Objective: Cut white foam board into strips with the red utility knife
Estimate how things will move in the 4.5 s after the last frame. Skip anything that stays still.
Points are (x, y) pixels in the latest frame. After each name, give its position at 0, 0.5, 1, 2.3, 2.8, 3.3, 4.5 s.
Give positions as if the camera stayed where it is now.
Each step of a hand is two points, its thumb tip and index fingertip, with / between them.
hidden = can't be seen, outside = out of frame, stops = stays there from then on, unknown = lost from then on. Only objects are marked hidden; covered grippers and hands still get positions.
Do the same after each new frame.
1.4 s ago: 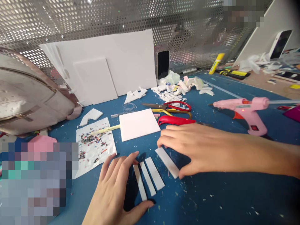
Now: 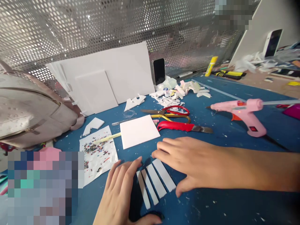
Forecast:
small white foam board rectangle: (139, 131) (139, 131) (139, 131) (118, 131) (132, 147) outside (129, 137)
left hand: (159, 211)/(140, 161) (129, 157)/(126, 134) (98, 106)/(92, 95) (101, 110)/(143, 120) (126, 161)/(146, 127) outside/(178, 214) (134, 164)/(119, 122)
right hand: (175, 195)/(159, 160) (186, 185)/(176, 170) (182, 137)/(173, 128) (179, 186)/(158, 145) outside/(133, 179) (139, 187)/(133, 176) unknown

